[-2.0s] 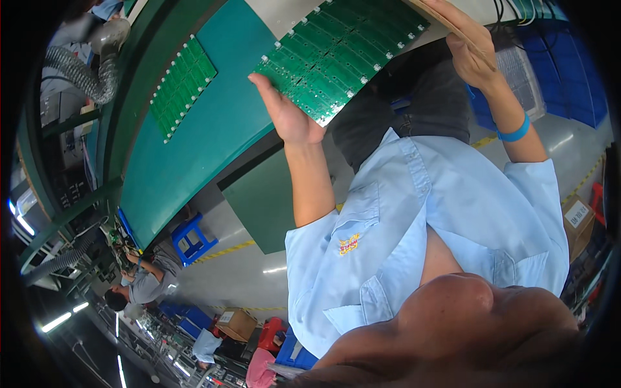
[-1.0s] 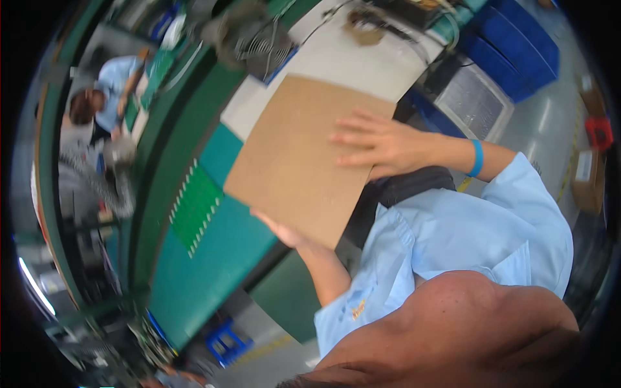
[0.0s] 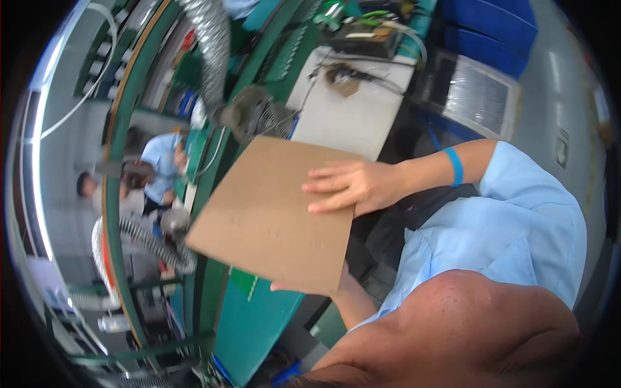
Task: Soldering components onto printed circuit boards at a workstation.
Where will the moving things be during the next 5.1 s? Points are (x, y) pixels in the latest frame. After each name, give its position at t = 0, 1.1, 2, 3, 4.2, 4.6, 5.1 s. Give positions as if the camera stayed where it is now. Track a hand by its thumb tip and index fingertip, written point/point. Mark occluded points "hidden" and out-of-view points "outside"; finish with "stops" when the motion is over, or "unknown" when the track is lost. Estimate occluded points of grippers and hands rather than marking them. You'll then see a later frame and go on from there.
brown cardboard sheet: (277, 211) (347, 168) stops
black soldering iron: (367, 77) (367, 77) (367, 77) (367, 77) (367, 77) (367, 77) (428, 74)
left hand: (271, 286)/(269, 244) (406, 190)/(367, 165) (398, 181)/(364, 163) (394, 188)/(362, 167) (375, 274)/(344, 304) (426, 247)/(388, 267) (372, 221)/(363, 234)
right hand: (346, 209)/(315, 207) (384, 175)/(372, 179) (393, 184)/(394, 186) (392, 199)/(391, 203) (406, 51)/(392, 56) (453, 50)/(423, 48) (418, 79)/(414, 67)

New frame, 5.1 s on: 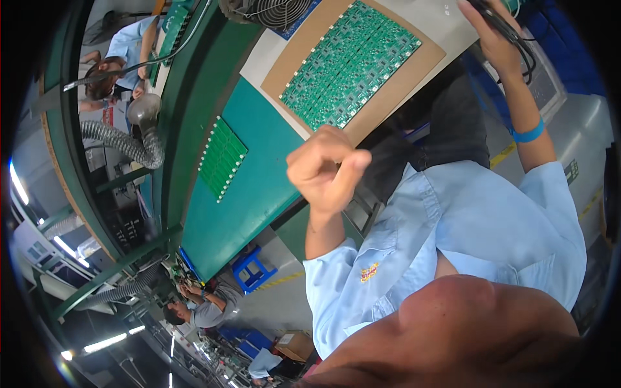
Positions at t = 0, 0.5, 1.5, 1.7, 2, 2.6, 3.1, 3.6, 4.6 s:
green circuit board panel: (349, 66) (349, 66) (349, 66) (349, 66) (342, 71) (347, 71) (334, 70) (320, 63) (325, 58)
black soldering iron: (490, 15) (446, 38) (474, 57) (494, 62) (484, 71) (425, 48) (408, 40) (393, 32) (421, 23)
left hand: (369, 163)/(352, 174) (340, 150)/(299, 140) (394, 102)/(371, 69) (401, 84)/(387, 57) (401, 83)/(389, 57) (336, 141)/(323, 118) (329, 134)/(322, 117) unknown
right hand: (470, 10)/outside (434, 49)/(429, 15) (457, 66)/(458, 36) (479, 78)/(477, 48) (474, 91)/(468, 66) (418, 68)/(407, 51) (412, 60)/(398, 42) (394, 47)/(380, 29) (410, 41)/(397, 19)

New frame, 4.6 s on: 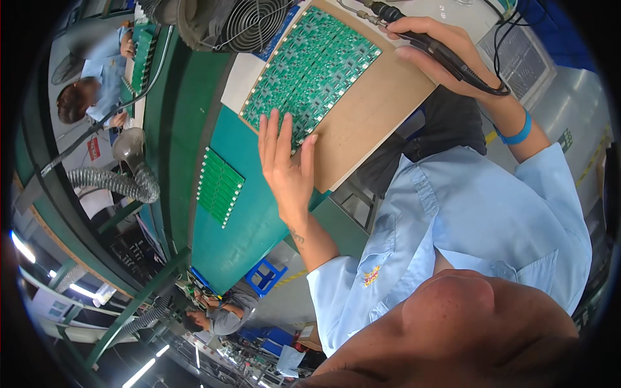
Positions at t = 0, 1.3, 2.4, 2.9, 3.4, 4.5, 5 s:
black soldering iron: (419, 41) (461, 83) (460, 79) (464, 75) (467, 71) (463, 75) (460, 77)
right hand: (403, 55)/(388, 32) (457, 99)/(440, 72) (456, 95)/(437, 70) unknown

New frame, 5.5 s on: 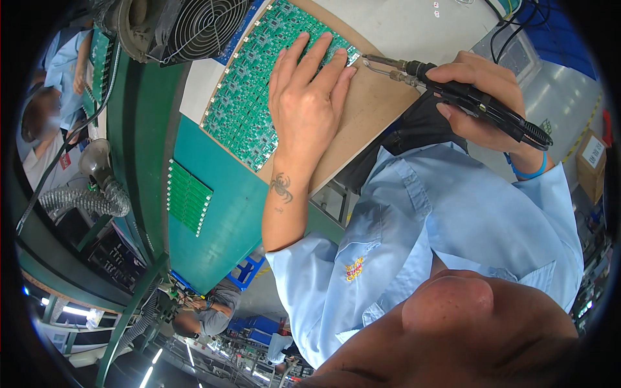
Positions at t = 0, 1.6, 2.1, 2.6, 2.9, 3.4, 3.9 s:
black soldering iron: (456, 91) (439, 106) (438, 104) (440, 107) (448, 104) (461, 29) (444, 107)
right hand: (449, 108)/(432, 76) (431, 120)/(411, 91) (432, 120)/(408, 90) (435, 122)/(412, 93) (440, 119)/(419, 88) (431, 21)/outside (432, 121)/(414, 88)

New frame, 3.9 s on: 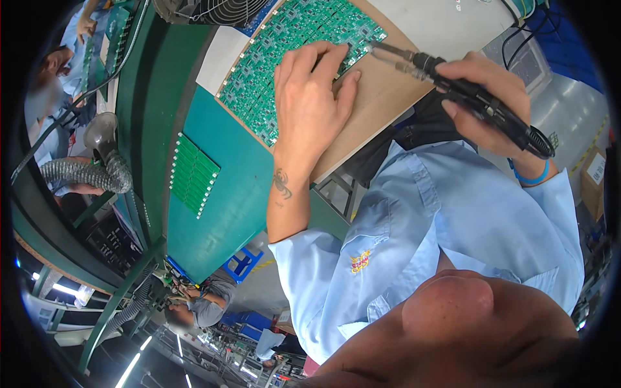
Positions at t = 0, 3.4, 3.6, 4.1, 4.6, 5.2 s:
black soldering iron: (464, 89) (448, 99) (459, 74) (436, 11) (433, 19) (437, 11)
left hand: (348, 75)/(344, 62) (344, 73)/(343, 64) (342, 75)/(342, 65) (344, 68)/(344, 59) (346, 58)/(343, 51) (349, 52)/(346, 47)
right hand: (452, 105)/(437, 68) (441, 113)/(421, 79) (451, 103)/(433, 68) (427, 25)/outside (415, 20)/outside (420, 14)/outside

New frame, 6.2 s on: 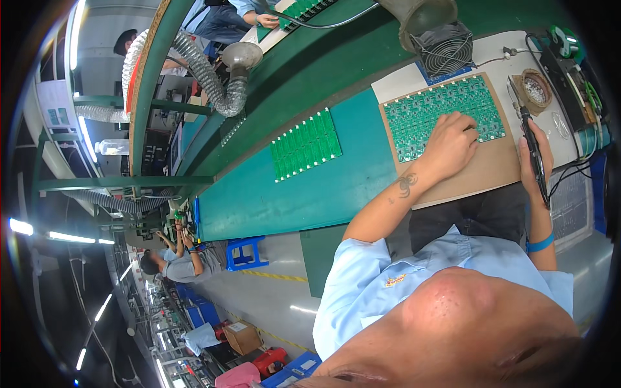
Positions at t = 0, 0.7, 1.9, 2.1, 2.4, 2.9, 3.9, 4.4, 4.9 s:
black soldering iron: (530, 138) (532, 137) (557, 146) (555, 154) (546, 162) (511, 191) (505, 188) stops
left hand: (474, 143)/(474, 140) (474, 141)/(474, 137) (470, 145)/(471, 138) (470, 145)/(470, 137) (468, 148)/(469, 137) (460, 152)/(463, 139) unknown
right hand: (522, 140)/(526, 122) (524, 139)/(528, 120) (541, 127)/(547, 108) (543, 137)/(550, 122) (542, 167)/(545, 139) (505, 202)/(502, 176) (498, 198)/(496, 174) unknown

